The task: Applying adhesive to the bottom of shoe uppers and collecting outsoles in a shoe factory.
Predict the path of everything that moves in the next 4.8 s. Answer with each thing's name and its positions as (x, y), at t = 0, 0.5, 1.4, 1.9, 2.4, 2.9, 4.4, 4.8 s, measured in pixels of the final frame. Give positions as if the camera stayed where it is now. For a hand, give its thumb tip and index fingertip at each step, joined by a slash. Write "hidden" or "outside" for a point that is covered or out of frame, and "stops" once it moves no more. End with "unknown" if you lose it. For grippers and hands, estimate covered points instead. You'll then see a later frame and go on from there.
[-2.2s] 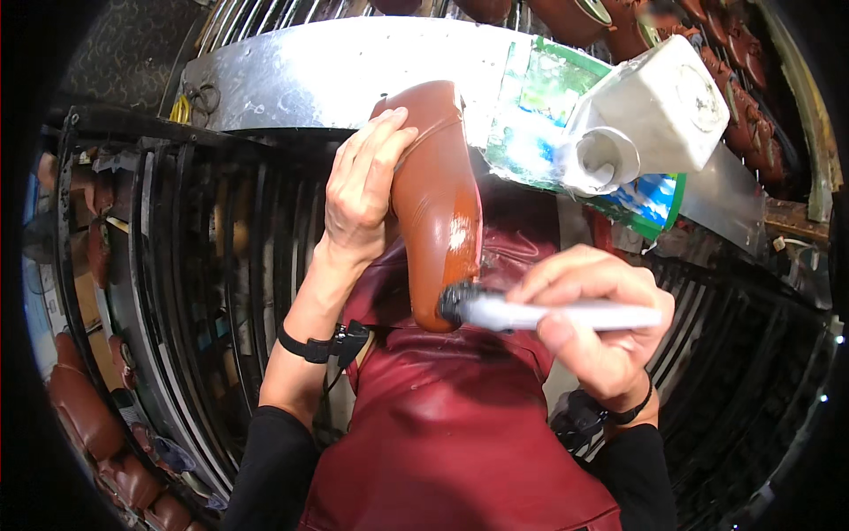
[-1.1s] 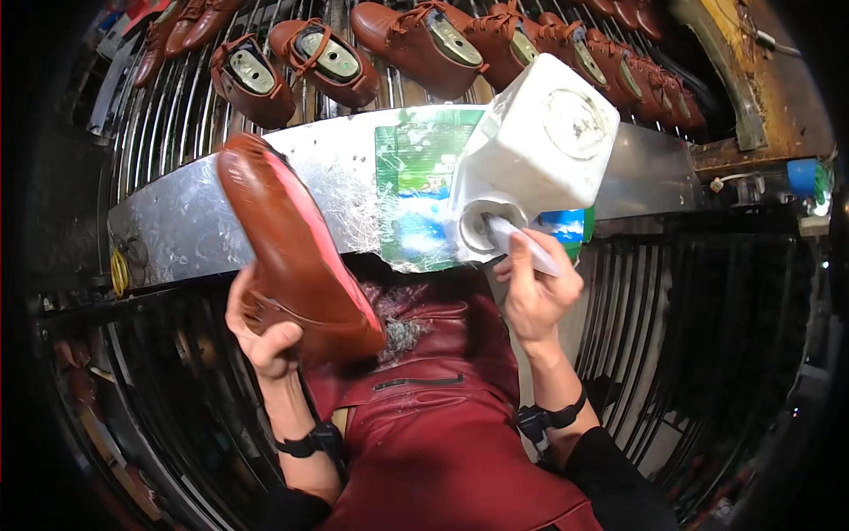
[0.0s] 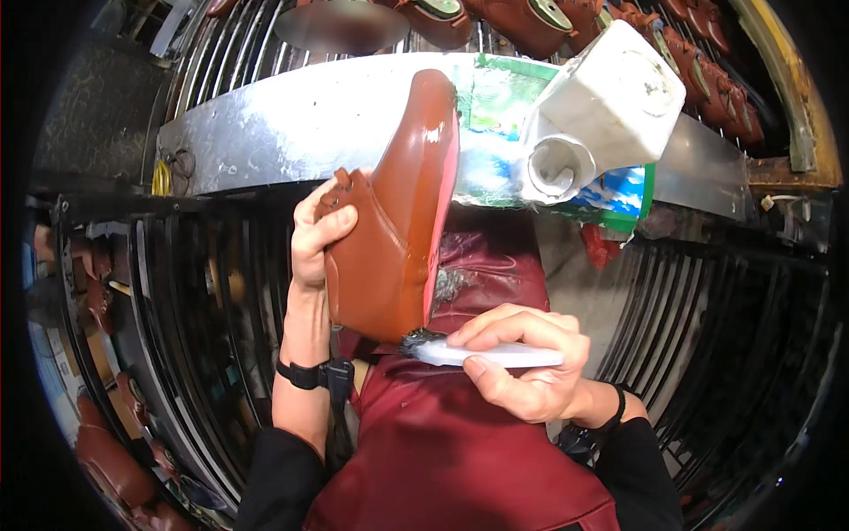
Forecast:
white-handled glue brush: (480, 352) (510, 328) (507, 163) (532, 152) (559, 192) (578, 190) (451, 368) (488, 266)
brown leather shoe upper: (395, 212) (378, 207) (293, 84) (253, 28) (289, 13) stops
brown leather shoe upper: hidden hidden hidden hidden hidden (126, 354) (381, 231) (389, 230)
left hand: (349, 209)/(371, 171) (328, 182)/(358, 159) (262, 78)/(259, 70) (270, 12)/(238, 21) (89, 337)/(78, 325) (113, 319)/(82, 300) (367, 220)/(357, 190) (378, 213)/(363, 169)
right hand: (480, 354)/(481, 340) (501, 354)/(505, 321) (539, 154)/(519, 165) (575, 144)/(558, 148) (596, 188)/(582, 177) (571, 186)/(582, 180) (459, 373)/(455, 355) (514, 266)/(491, 245)

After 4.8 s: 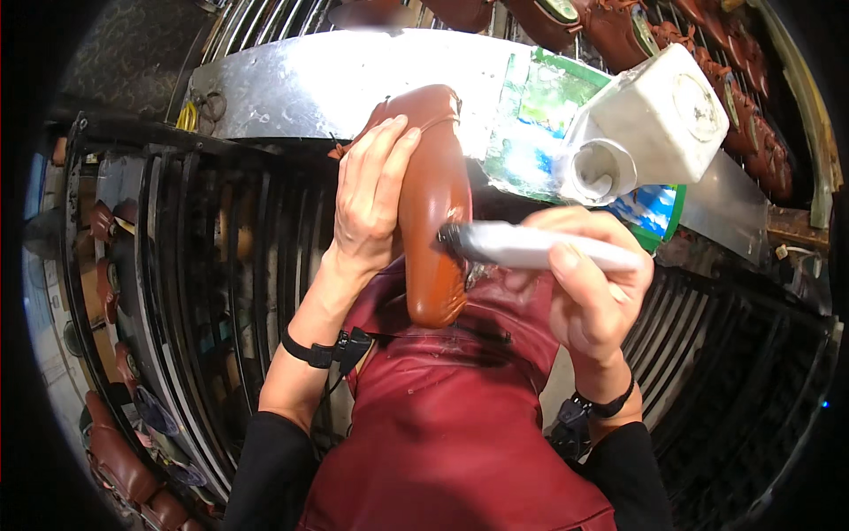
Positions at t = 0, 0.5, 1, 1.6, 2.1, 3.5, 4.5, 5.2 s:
white-handled glue brush: (533, 247) (607, 174) (591, 134) (603, 194) (547, 246) (591, 99) (641, 226) hidden
brown leather shoe upper: (424, 199) (453, 138) (417, 6) (459, 194) (447, 203) (434, 144) (353, 162) outside
left hand: (415, 180)/(411, 130) (416, 125)/(423, 48) (407, 86)/(391, 16) (402, 240)/(411, 184) (387, 200)/(422, 172) (357, 162)/(405, 147) (327, 160)/(374, 126) outside
right hand: (562, 250)/(538, 226) (626, 273)/(628, 191) (600, 132)/(591, 128) (645, 187)/(621, 191) (570, 249)/(553, 245) (676, 105)/(622, 51) (623, 205)/(644, 192) (643, 236)/(690, 216)

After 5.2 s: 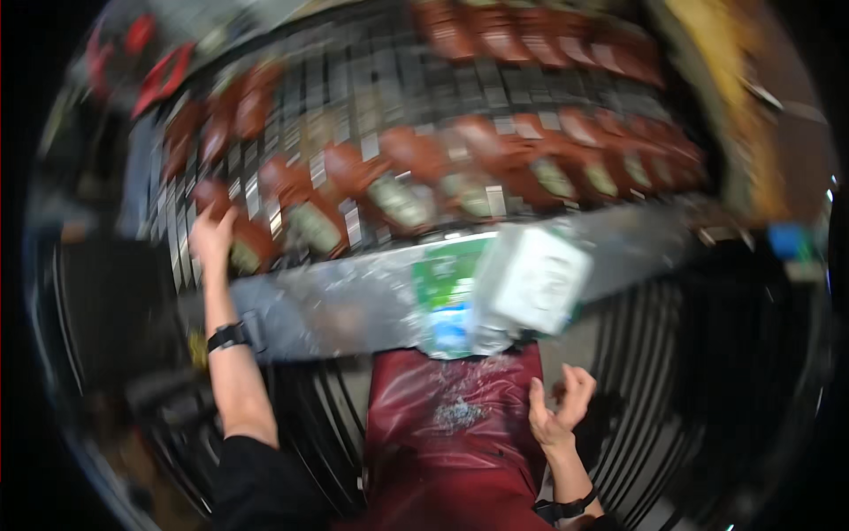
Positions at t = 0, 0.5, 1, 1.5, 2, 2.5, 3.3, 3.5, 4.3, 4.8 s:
brown leather shoe upper: (236, 228) hidden hidden hidden hidden hidden (275, 218) stops
black rubber outsole: hidden hidden (609, 439) (594, 414) (597, 428) (669, 430) (634, 221) (636, 218) (674, 142) (686, 134)
black rubber outsole: hidden hidden hidden hidden (573, 412) (643, 437) (671, 217) (661, 227) (693, 137) (701, 128)
black rubber outsole: hidden hidden hidden hidden (571, 376) (586, 396) (551, 251) (557, 258) (545, 285) (545, 285)
black rubber outsole: hidden hidden hidden hidden (577, 412) (642, 434) (669, 217) (657, 229) (663, 228) (666, 228)
black rubber outsole: hidden hidden hidden hidden (577, 397) (634, 424) (589, 225) (595, 223) hidden hidden
black rubber outsole: hidden hidden hidden hidden (575, 402) (633, 427) (655, 224) (643, 236) hidden hidden
left hand: (233, 207)/(218, 203) (404, 211)/(403, 194) (560, 450)/(558, 441) (589, 397)/(585, 388) (578, 396)/(573, 391) (638, 446)/(634, 419) (592, 279)/(570, 238) (591, 274)/(582, 258) (669, 154)/(654, 156) (649, 205)/(637, 198)
right hand: (528, 375)/(555, 359) (505, 460)/(501, 463) (512, 451)/(506, 448) (572, 411)/(559, 398) (574, 417)/(566, 413) (590, 461)/(595, 449) (641, 245)/(668, 226) (641, 263)/(664, 254) (700, 140)/(699, 153) (645, 258)/(668, 253)

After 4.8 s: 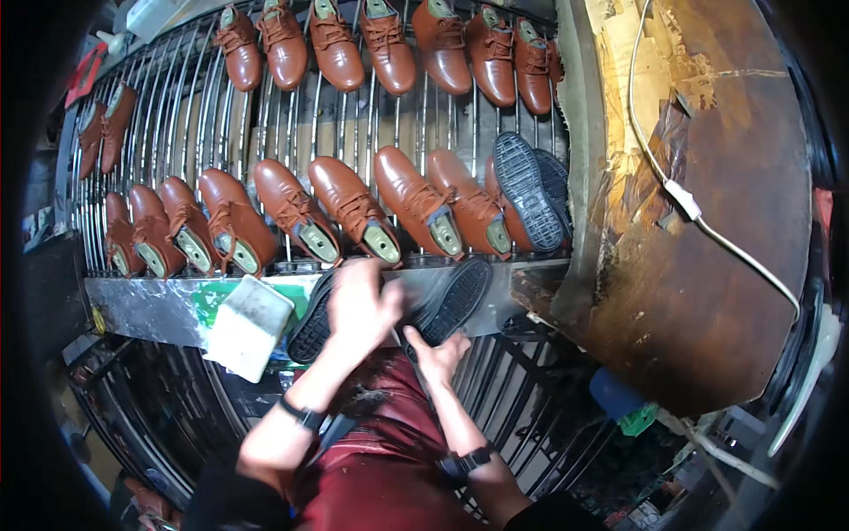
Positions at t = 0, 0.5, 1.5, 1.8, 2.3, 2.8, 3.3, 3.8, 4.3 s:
black rubber outsole: (318, 316) (354, 318) (415, 209) stops
black rubber outsole: (451, 303) (450, 336) (467, 213) stops
black rubber outsole: hidden (330, 299) (351, 324) (289, 199) hidden hidden hidden hidden (312, 198)
black rubber outsole: hidden (425, 305) (428, 324) (375, 246) hidden hidden hidden hidden (380, 199)
black rubber outsole: hidden hidden hidden hidden hidden hidden (418, 439) (378, 461) (353, 429)
black rubber outsole: hidden hidden hidden hidden hidden hidden (417, 463) (368, 475) (417, 451)
black rubber outsole: hidden hidden hidden hidden hidden hidden (417, 440) (375, 464) (363, 438)
black rubber outsole: hidden hidden hidden hidden hidden hidden (416, 459) (363, 476) (424, 445)
left hand: (400, 286)/(389, 272) (332, 352)/(326, 328) (337, 350)/(317, 345) (281, 229)/(271, 228) (280, 263)/(287, 245) (380, 464)/(375, 458) (409, 444)/(403, 434) (380, 462)/(374, 455) (340, 448)/(336, 415)
right hand: (414, 327)/(466, 321) (433, 365)/(464, 350) (400, 367)/(422, 353) (371, 323)/(414, 279) (379, 384)/(405, 371) (363, 450)/(358, 446) (406, 458)/(399, 454) (351, 473)/(353, 469) (405, 455)/(416, 439)

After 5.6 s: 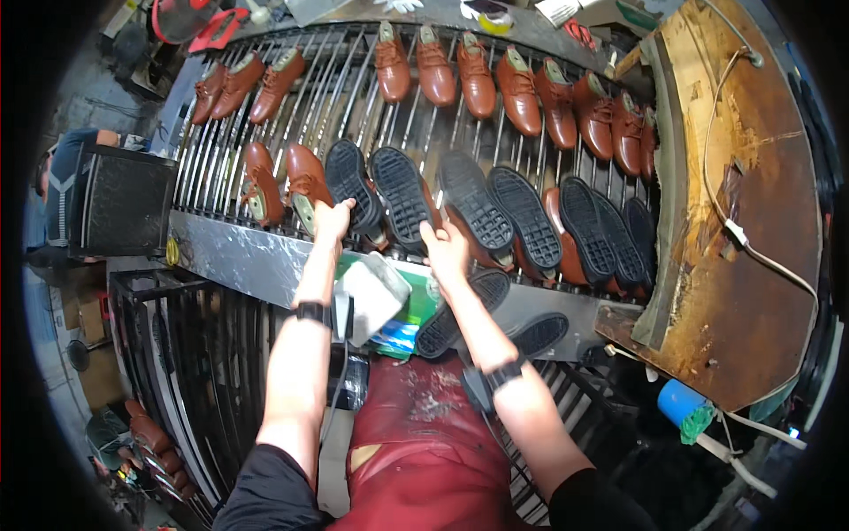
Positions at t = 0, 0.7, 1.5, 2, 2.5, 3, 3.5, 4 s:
white-handled glue brush: hidden hidden hidden hidden (304, 336) (326, 342) (326, 346) (337, 355)
brown leather shoe upper: hidden hidden hidden (142, 428) (136, 422) (239, 299) (244, 283) (245, 332)
black rubber outsole: (405, 196) (409, 216) (409, 216) (409, 216) (409, 216) (409, 216) (409, 216) hidden
black rubber outsole: (462, 313) (482, 323) (246, 177) (243, 190) (240, 204) (240, 204) (240, 204) hidden
black rubber outsole: (528, 341) (528, 363) (302, 168) (278, 207) (248, 262) (248, 262) (248, 262) hidden
left hand: (346, 201)/(331, 201) (441, 349)/(426, 330) (243, 183)/(243, 180) (152, 407)/(150, 431) (136, 407)/(132, 412) (238, 314)/(221, 302) (225, 280)/(232, 263) (247, 324)/(233, 313)
right hand: (426, 231)/(439, 230) (503, 375)/(529, 361) (282, 190)/(320, 172) (517, 132)/(521, 129) (327, 369)/(333, 367) (332, 339)/(333, 341) (329, 343)/(329, 341) (340, 355)/(343, 354)

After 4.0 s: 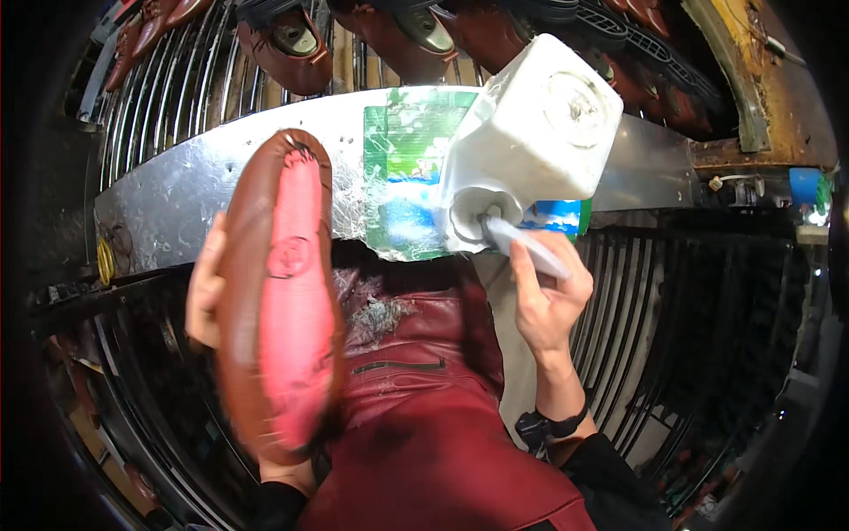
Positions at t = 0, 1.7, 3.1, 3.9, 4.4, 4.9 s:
white-handled glue brush: (523, 244) (401, 450) (520, 234) (480, 268) (423, 406) (422, 427)
brown leather shoe upper: (279, 292) (310, 312) (226, 176) (348, 292) (312, 277) (296, 284)
left hand: (273, 282)/(237, 259) (299, 282)/(281, 266) (234, 262)/(204, 186) (304, 336)/(307, 266) (261, 259)/(278, 228) (239, 258)/(266, 231)
right hand: (526, 244)/(528, 240) (408, 455)/(390, 431) (523, 234)/(516, 232) (515, 258)/(497, 256) (417, 407)/(418, 389) (425, 449)/(419, 407)

